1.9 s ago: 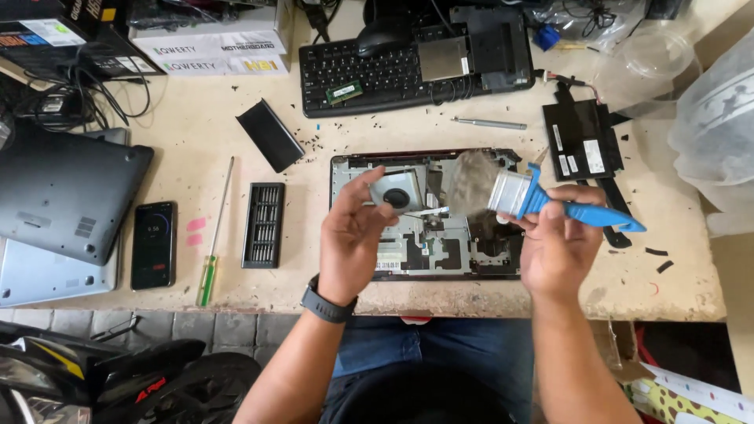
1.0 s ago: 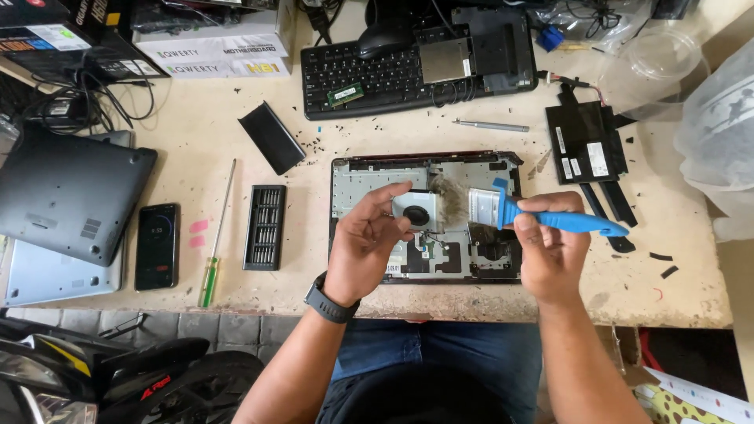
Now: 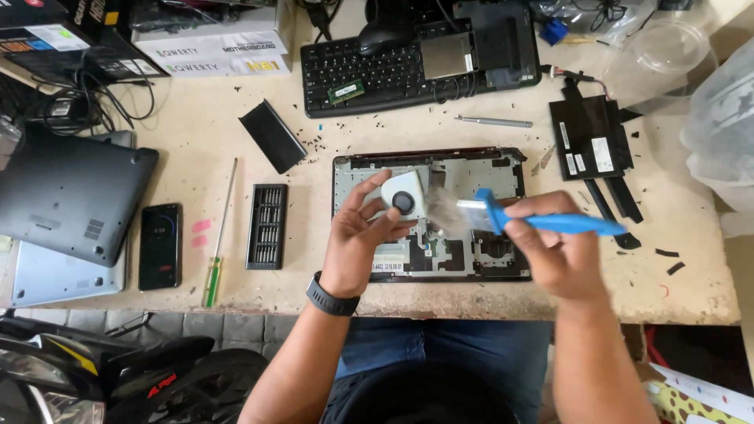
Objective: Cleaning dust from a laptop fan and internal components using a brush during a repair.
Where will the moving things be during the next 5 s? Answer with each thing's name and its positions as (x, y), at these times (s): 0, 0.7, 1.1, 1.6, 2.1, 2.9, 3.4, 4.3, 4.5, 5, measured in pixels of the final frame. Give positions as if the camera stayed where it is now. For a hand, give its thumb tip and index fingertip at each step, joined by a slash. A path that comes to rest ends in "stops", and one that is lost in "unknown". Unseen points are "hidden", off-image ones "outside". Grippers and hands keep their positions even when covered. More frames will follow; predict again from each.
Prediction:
small silver laptop fan: (404, 197) (405, 192) (401, 195) (398, 197) (394, 197) (394, 193) (446, 207) (398, 198) (408, 199) (403, 207)
blue-handled paintbrush: (504, 218) (481, 197) (481, 196) (441, 247) (427, 243) (467, 240) (401, 244) (416, 263) (380, 299) (428, 297)
left hand: (394, 213)/(387, 173) (395, 212)/(385, 188) (393, 213)/(385, 187) (381, 208)/(389, 190) (388, 210)/(385, 184) (386, 210)/(373, 165) (436, 230)/(445, 195) (374, 199)/(411, 203) (390, 206)/(420, 206) (379, 208)/(410, 209)
right hand: (510, 222)/(509, 215) (492, 212)/(484, 208) (488, 213)/(484, 203) (466, 250)/(465, 244) (458, 238)/(454, 233) (509, 245)/(505, 232) (465, 240)/(452, 225) (492, 248)/(483, 249) (460, 273)/(455, 273) (481, 270)/(470, 275)

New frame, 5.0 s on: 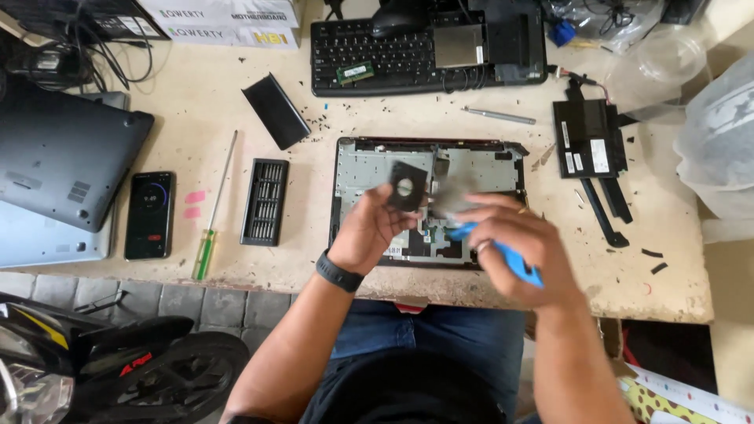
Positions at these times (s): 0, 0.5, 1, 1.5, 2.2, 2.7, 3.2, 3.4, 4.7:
small silver laptop fan: (406, 187) (410, 182) (400, 175) (408, 171) (387, 167) (385, 179) (394, 175) (401, 177) (465, 226)
blue-handled paintbrush: (474, 231) (447, 250) (477, 220) (444, 231) (571, 193) (561, 267) (587, 258) stops
left hand: (384, 186)/(413, 190) (396, 197)/(426, 187) (409, 196)/(384, 159) (412, 186)/(407, 147) (387, 189)/(370, 147) (383, 197)/(370, 159) (391, 193)/(376, 155) (391, 195)/(383, 161) (445, 249)/(450, 220)
right hand: (484, 249)/(472, 255) (459, 267)/(449, 266) (484, 232)/(471, 228) (458, 244)/(443, 242) (591, 194)/(578, 184) (554, 306)/(559, 271) (536, 276)/(550, 272) (471, 236)/(493, 198) (430, 237)/(477, 183)

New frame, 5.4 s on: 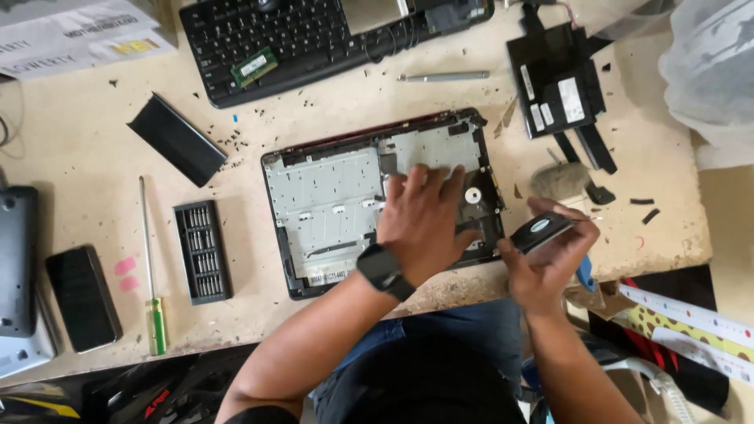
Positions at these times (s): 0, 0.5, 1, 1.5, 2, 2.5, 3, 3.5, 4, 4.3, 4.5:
small silver laptop fan: (541, 232) (539, 231) (471, 220) (470, 213) (469, 208) (467, 212) stops
laptop hard drive with blue and white label: (471, 203) (472, 195) (274, 245) (294, 260) (287, 255) (300, 280) (299, 305) (274, 347) (273, 357) (281, 367) (277, 383)
left hand: (475, 239)/(462, 171) (484, 222)/(455, 181) (245, 215)/(327, 183) (279, 238)/(355, 190) (270, 240)/(362, 183) (277, 238)/(374, 199) (280, 279)/(380, 197) (363, 302)/(275, 276) (365, 314)/(275, 290) (370, 323)/(284, 298) (370, 334)/(281, 306)
right hand: (493, 239)/(558, 211) (498, 241)/(556, 210) (452, 245)/(488, 198) (458, 240)/(479, 189) (462, 232)/(474, 193) (459, 239)/(470, 194) (461, 243)/(471, 201) (460, 242)/(469, 205) stops

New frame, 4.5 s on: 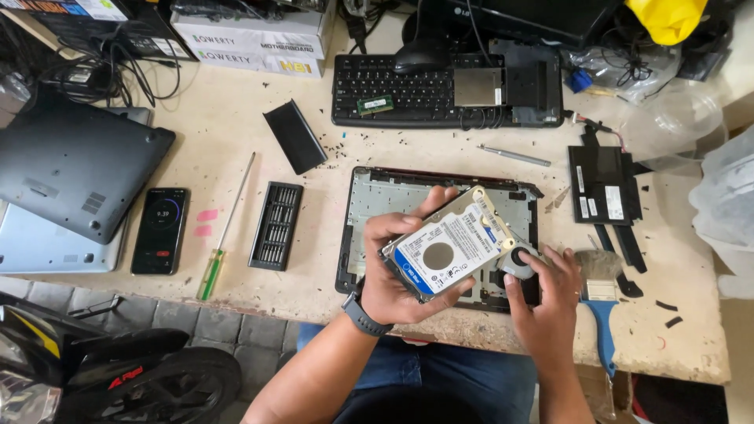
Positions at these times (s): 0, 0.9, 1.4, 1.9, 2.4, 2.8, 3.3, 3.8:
laptop hard drive with blue and white label: (449, 244) (417, 251) (439, 244) (435, 234) (437, 235) (430, 240) stops
left hand: (462, 286)/(417, 231) (378, 256)/(469, 218) (444, 288)/(424, 206) (454, 273)/(398, 228) (455, 275)/(396, 227) (454, 278)/(390, 235) (456, 282)/(387, 239) (450, 277)/(386, 233)

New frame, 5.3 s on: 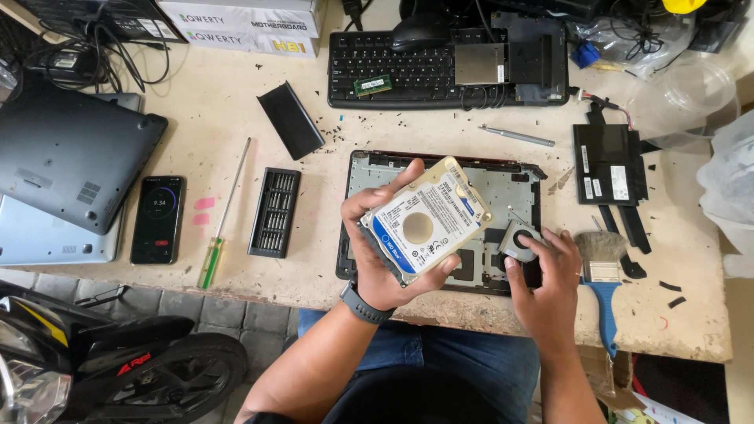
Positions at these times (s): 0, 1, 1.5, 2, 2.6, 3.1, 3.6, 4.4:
blue-handled paintbrush: (603, 287) (603, 287) (603, 287) (603, 287) (527, 260) (491, 247) (522, 224) (514, 255)
laptop hard drive with blue and white label: (426, 220) (413, 224) (428, 185) (440, 197) (433, 189) (432, 191) (443, 203) (451, 220)
left hand: (448, 261)/(390, 201) (421, 273)/(383, 174) (428, 206)/(399, 175) (436, 209)/(415, 164) (426, 212)/(414, 172) (426, 220)/(427, 177) (428, 221)/(425, 175) (439, 203)/(459, 257)
right hand: (510, 262)/(520, 241) (508, 260)/(521, 240) (531, 268)/(544, 244) (594, 314)/(610, 312) (525, 287)/(525, 272) (501, 274)/(488, 263) (528, 260)/(512, 236) (530, 279)/(524, 260)

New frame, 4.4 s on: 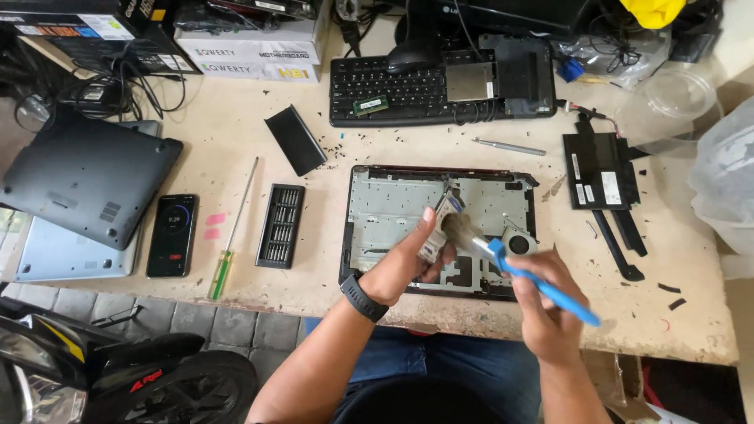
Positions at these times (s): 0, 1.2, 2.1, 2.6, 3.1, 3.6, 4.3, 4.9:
blue-handled paintbrush: (500, 256) (556, 238) (528, 212) (468, 244) (597, 254) (587, 261) stops
laptop hard drive with blue and white label: (441, 226) (443, 223) (442, 220) (434, 218) (406, 165) (429, 84) (428, 69) (421, 67)
left hand: (428, 210)/(450, 261) (461, 254)/(434, 195) (440, 242)/(438, 191) (443, 245)/(429, 187) (419, 184)/(391, 143) (442, 100)/(417, 73) (420, 91)/(427, 51) (389, 166)/(383, 146)
right hand: (518, 279)/(511, 262) (565, 251)/(561, 249) (526, 235)/(522, 225) (473, 271)/(469, 267) (614, 265)/(606, 253) (602, 274)/(596, 266) stops

